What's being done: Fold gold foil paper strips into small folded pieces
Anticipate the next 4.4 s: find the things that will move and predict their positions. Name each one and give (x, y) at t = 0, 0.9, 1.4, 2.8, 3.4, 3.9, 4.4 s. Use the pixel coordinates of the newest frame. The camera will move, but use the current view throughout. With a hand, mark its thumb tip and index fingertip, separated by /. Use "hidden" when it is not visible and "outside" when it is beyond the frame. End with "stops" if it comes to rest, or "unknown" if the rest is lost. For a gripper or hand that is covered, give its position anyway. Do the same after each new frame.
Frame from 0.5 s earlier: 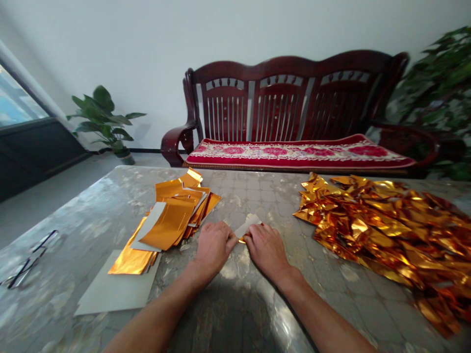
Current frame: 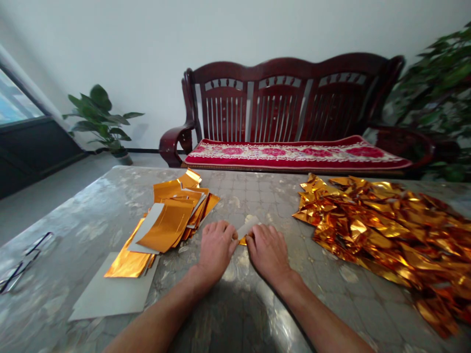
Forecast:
small gold foil paper with white backing: (242, 235) (252, 237) (251, 236) (252, 248) stops
left hand: (237, 239)/(235, 238) (253, 260)/(257, 251) (254, 253)/(254, 252) (256, 265)/(254, 245) (256, 263)/(250, 239) (256, 262)/(249, 237) (255, 261)/(250, 235)
right hand: (249, 236)/(251, 238) (260, 238)/(256, 239) (259, 229)/(255, 228) (256, 235)/(253, 235) (254, 236)/(251, 238) stops

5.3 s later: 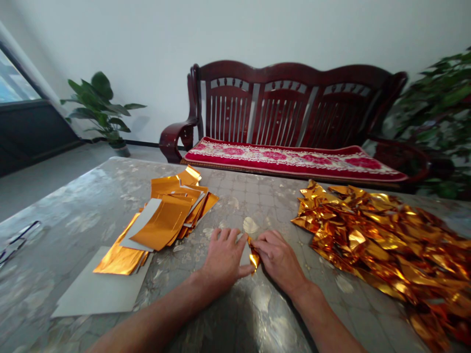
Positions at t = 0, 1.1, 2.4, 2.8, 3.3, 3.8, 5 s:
small gold foil paper with white backing: (249, 254) (247, 239) (242, 239) (241, 239) (239, 240) (239, 239) (242, 244)
left hand: (254, 265)/(248, 236) (251, 261)/(254, 249) (240, 262)/(247, 257) (240, 262)/(248, 252) (248, 269)/(251, 250) (246, 266)/(253, 251) (233, 245)/(231, 235)
right hand: (257, 246)/(251, 249) (256, 250)/(251, 254) (270, 243)/(256, 239) (264, 242)/(254, 243) (258, 240)/(253, 233) (253, 241)/(251, 243) (253, 245)/(248, 231)

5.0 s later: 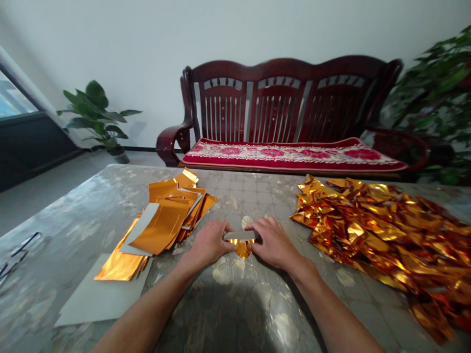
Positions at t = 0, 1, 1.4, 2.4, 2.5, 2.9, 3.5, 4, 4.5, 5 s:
small gold foil paper with white backing: (241, 243) (244, 248) (244, 246) (247, 239) (247, 238) (241, 234) (241, 236) (240, 228) (241, 241) (243, 253)
left hand: (232, 245)/(230, 235) (234, 249)/(234, 250) (236, 244)/(234, 242) (241, 240)/(243, 235) (241, 239)/(244, 236) (238, 234)/(241, 234) (239, 235)/(242, 238) (244, 235)/(242, 234) (241, 233)/(243, 243) (243, 240)/(245, 243)
right hand: (252, 243)/(246, 230) (257, 242)/(249, 245) (254, 241)/(256, 244) (256, 237)/(251, 239) (256, 236)/(251, 238) (258, 234)/(252, 235) (252, 236)/(245, 235) (250, 236)/(245, 229) (248, 237)/(243, 232) (245, 236)/(245, 241)

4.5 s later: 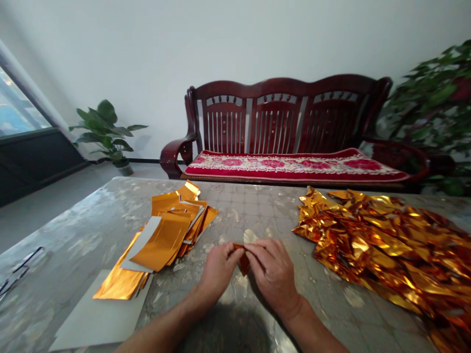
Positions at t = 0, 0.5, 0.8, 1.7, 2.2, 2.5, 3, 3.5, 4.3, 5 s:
small gold foil paper with white backing: (243, 257) (244, 270) (245, 270) (250, 255) (250, 257) (247, 261) (246, 260) (245, 248) (240, 249) (243, 267)
left hand: (242, 248)/(244, 258) (244, 255)/(247, 258) (245, 255)/(244, 268) (248, 260)/(250, 250) (246, 253)/(247, 263) (245, 253)/(238, 263) (242, 256)/(239, 258) (233, 261)/(236, 255) (235, 257)/(233, 260) (239, 257)/(236, 250)
right hand: (249, 252)/(244, 247) (246, 251)/(247, 256) (248, 252)/(248, 257) (262, 238)/(262, 245) (260, 240)/(260, 247) (254, 248)/(249, 244) (252, 255)/(253, 257) (258, 255)/(256, 259) (251, 265)/(243, 247) (249, 256)/(243, 252)

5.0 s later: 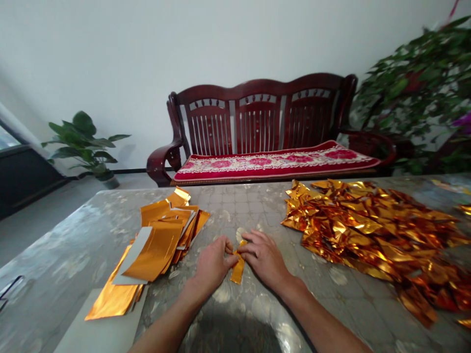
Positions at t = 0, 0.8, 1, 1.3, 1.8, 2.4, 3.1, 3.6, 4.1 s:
small gold foil paper with white backing: (238, 265) (242, 262) (241, 256) (238, 254) (235, 247) (233, 243) (234, 244) (242, 241) (242, 240)
left hand: (234, 256)/(231, 249) (240, 275)/(244, 263) (242, 269)/(246, 268) (231, 247)/(235, 254) (235, 240)/(234, 247) (230, 238)/(229, 246) (231, 239)/(232, 246) (223, 234)/(232, 242) (232, 239)/(230, 235)
right hand: (243, 253)/(237, 250) (248, 253)/(239, 247) (251, 254)/(241, 246) (248, 251)/(244, 253) (248, 241)/(243, 235) (259, 228)/(251, 225) (248, 237)/(240, 238) (253, 233)/(250, 240) (254, 232)/(250, 239)

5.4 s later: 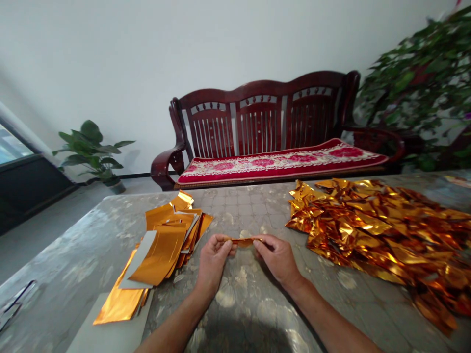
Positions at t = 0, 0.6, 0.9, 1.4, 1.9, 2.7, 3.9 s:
left hand: (233, 241)/(231, 242) (232, 241)/(232, 237) (234, 245)/(231, 237) (233, 245)/(231, 241) (227, 247)/(231, 247) (232, 245)/(236, 240) (238, 243)/(241, 243)
right hand: (255, 241)/(249, 240) (251, 247)/(243, 243) (252, 247)/(243, 243) (251, 249)/(240, 245) (250, 248)/(240, 242) (253, 247)/(246, 244) (250, 242)/(247, 245)

